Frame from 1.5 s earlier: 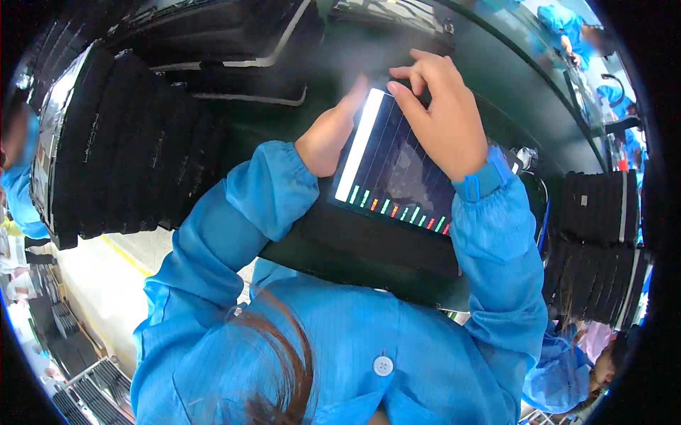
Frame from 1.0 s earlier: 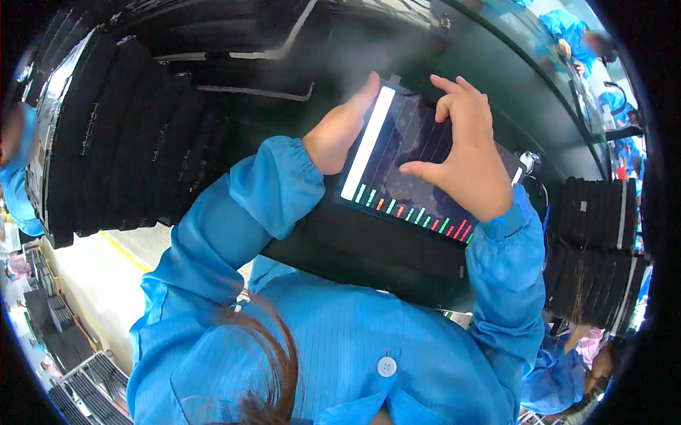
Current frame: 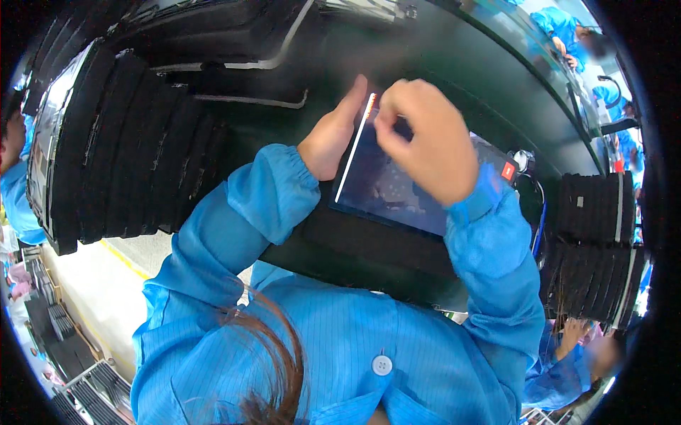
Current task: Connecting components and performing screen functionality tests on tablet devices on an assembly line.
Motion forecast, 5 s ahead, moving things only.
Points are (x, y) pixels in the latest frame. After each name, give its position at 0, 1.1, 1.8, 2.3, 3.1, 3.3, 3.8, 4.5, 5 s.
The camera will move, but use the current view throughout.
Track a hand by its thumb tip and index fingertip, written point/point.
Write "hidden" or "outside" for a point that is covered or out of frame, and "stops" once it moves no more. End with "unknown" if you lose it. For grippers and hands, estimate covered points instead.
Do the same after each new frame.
clear protective film: (413, 175) (433, 202) (431, 200) (432, 196) (431, 195) (431, 196) (435, 197) (431, 199) (428, 199)
left hand: (358, 80)/(396, 107) (358, 137)/(383, 125) (366, 135)/(383, 117) (371, 139)/(385, 121) (367, 145)/(375, 121) (367, 147)/(374, 121) (365, 146)/(379, 120) (361, 143)/(379, 118) (359, 139)/(381, 117)
right hand: (385, 124)/(391, 111) outside (494, 260)/(509, 220) (462, 183)/(486, 131) (478, 144)/(479, 143) (479, 160)/(483, 142) (489, 150)/(489, 138) (542, 194)/(544, 190) (482, 214)/(502, 202)

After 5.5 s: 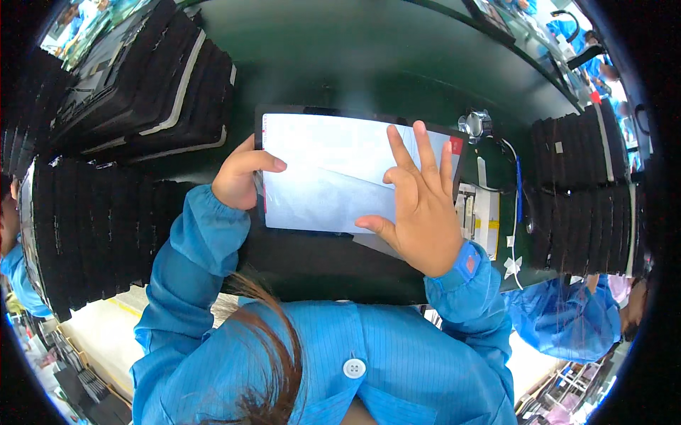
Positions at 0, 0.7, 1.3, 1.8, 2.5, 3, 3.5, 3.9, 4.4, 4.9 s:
clear protective film: (351, 198) (351, 199) (351, 200) (350, 201) (357, 202) (357, 203) (357, 204) (357, 204) (356, 202) (337, 209)
right hand: (356, 225)/(395, 187) (376, 210)/(416, 184) (360, 233)/(397, 163) (382, 206)/(414, 165) (454, 187)/(464, 186) (456, 185)/(455, 167) (444, 172)/(436, 146) (452, 217)/(464, 218) (447, 249)/(459, 213) (352, 237)/(322, 217)

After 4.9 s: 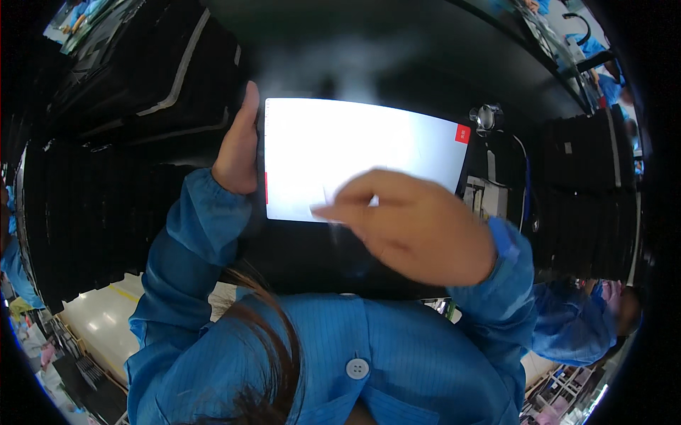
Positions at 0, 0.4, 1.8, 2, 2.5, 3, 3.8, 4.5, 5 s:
clear protective film: (346, 197) (352, 130) (367, 204) (365, 192) (351, 164) (365, 186) (373, 170) (352, 158) (360, 159)
left hand: (249, 88)/(300, 92) (250, 83)/(303, 84) (251, 111)/(294, 114) (252, 121)/(289, 114) (310, 143)/(319, 114) (307, 120)/(319, 117) (300, 114)/(312, 113) (261, 77)/(307, 90) (247, 87)/(302, 81)
right hand: (361, 227)/(329, 205) (480, 107)/(435, 55) (411, 309)/(406, 280) (430, 280)/(432, 253) (357, 195)/(354, 155) (510, 173)/(468, 182) (569, 165)/(553, 183) (381, 201)/(379, 152) (439, 213)/(504, 141)

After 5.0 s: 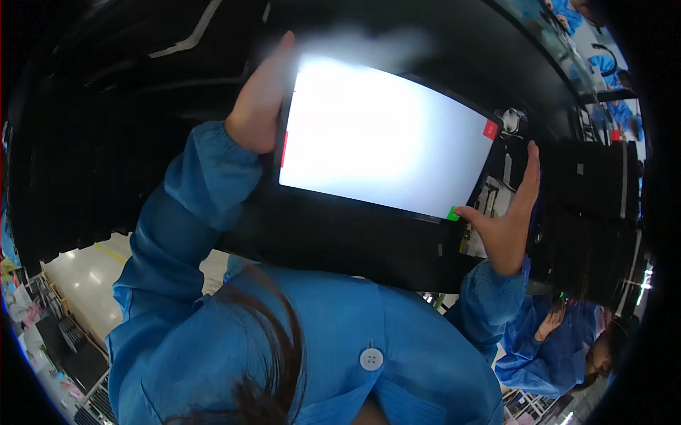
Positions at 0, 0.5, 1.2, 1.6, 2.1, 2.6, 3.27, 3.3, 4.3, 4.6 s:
tablet: (385, 138) (389, 142) (388, 141) (388, 137) (367, 137) (347, 129) (354, 128) (354, 129) (375, 137) (369, 138)
black USB adapter cable: hidden hidden hidden hidden (479, 164) (453, 192) (442, 170) (442, 170) (477, 182) (469, 179)
left hand: (280, 41)/(342, 44) (287, 43)/(331, 57) (293, 43)/(330, 59) (291, 41)/(337, 57) (267, 37)/(322, 58) (252, 36)/(299, 50) (257, 35)/(308, 54) (257, 35)/(309, 54) (277, 42)/(317, 62) (271, 41)/(324, 61)
right hand: (455, 207)/(530, 148) (469, 207)/(470, 200) (398, 244)/(410, 235) (409, 240)/(422, 233) (482, 159)/(486, 151) (466, 196)/(462, 186) (467, 180)/(466, 168) (466, 179)/(465, 167) (542, 206)/(546, 193) (480, 185)/(483, 163)

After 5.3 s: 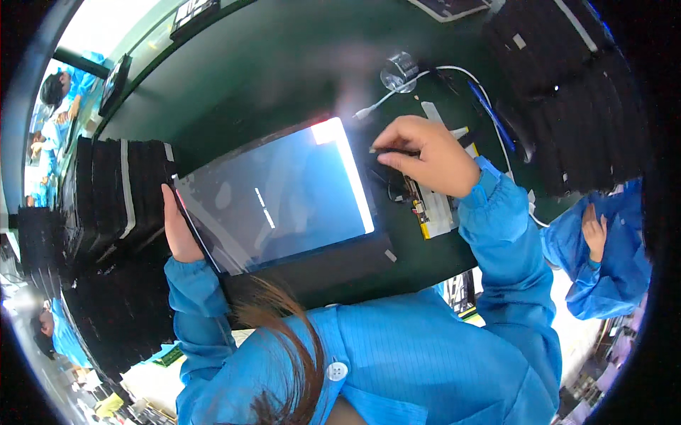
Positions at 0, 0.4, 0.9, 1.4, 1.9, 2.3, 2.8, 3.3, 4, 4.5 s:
black USB adapter cable: (385, 151) (373, 172) (373, 172) (374, 171) (374, 167) (390, 162) stops
left hand: (165, 187)/(201, 173) (164, 185)/(198, 171) (162, 186)/(197, 172) (163, 184)/(200, 171) (162, 187)/(199, 173) (162, 188)/(198, 172) (170, 182)/(206, 170) (172, 179)/(209, 168) (175, 180)/(213, 163) (182, 174)/(211, 161)
right hand: (383, 163)/(382, 147) (377, 173)/(373, 169) (376, 170)/(374, 169) (377, 169)/(372, 168) (370, 171)/(369, 168) (437, 118)/(430, 109) (511, 118)/(509, 103) (374, 212)/(380, 131) (382, 158)/(381, 110) (370, 176)/(355, 171)

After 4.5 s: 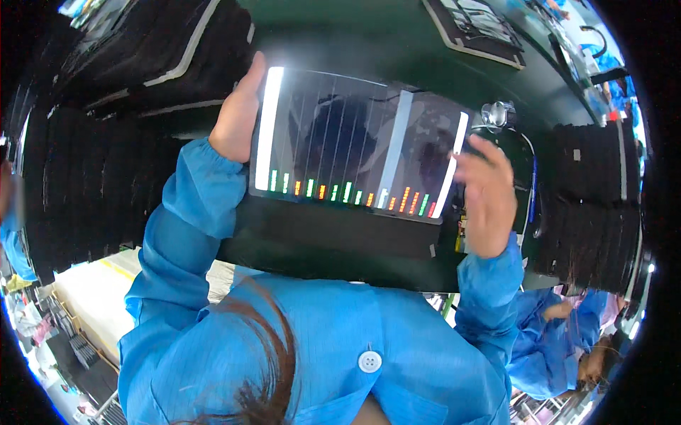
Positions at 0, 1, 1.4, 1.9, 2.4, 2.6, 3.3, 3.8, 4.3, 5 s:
tablet: (358, 142) (339, 139) (340, 139) (349, 146) (348, 146) (350, 148) stops
black USB adapter cable: (470, 178) (470, 178) (470, 178) hidden hidden hidden hidden (478, 163) (474, 156) (474, 154)
white charging cable: (513, 130) (505, 155) (507, 155) (506, 157) (511, 155) (511, 153) (510, 145) stops
left hand: (265, 60)/(303, 69) (232, 60)/(281, 73) (234, 58)/(283, 71) (246, 59)/(294, 74) (243, 61)/(289, 74) (247, 62)/(298, 76) (251, 58)/(301, 74) (253, 55)/(304, 73) (254, 58)/(297, 76) (253, 59)/(292, 69)
right hand: (468, 180)/(457, 169) (456, 180)/(456, 172) (452, 176)/(453, 171) (450, 185)/(456, 173) (450, 183)/(456, 169) (450, 189)/(454, 174) (430, 205)/(476, 134) (500, 180)/(502, 175) (493, 181)/(495, 180) (455, 213)/(467, 203)

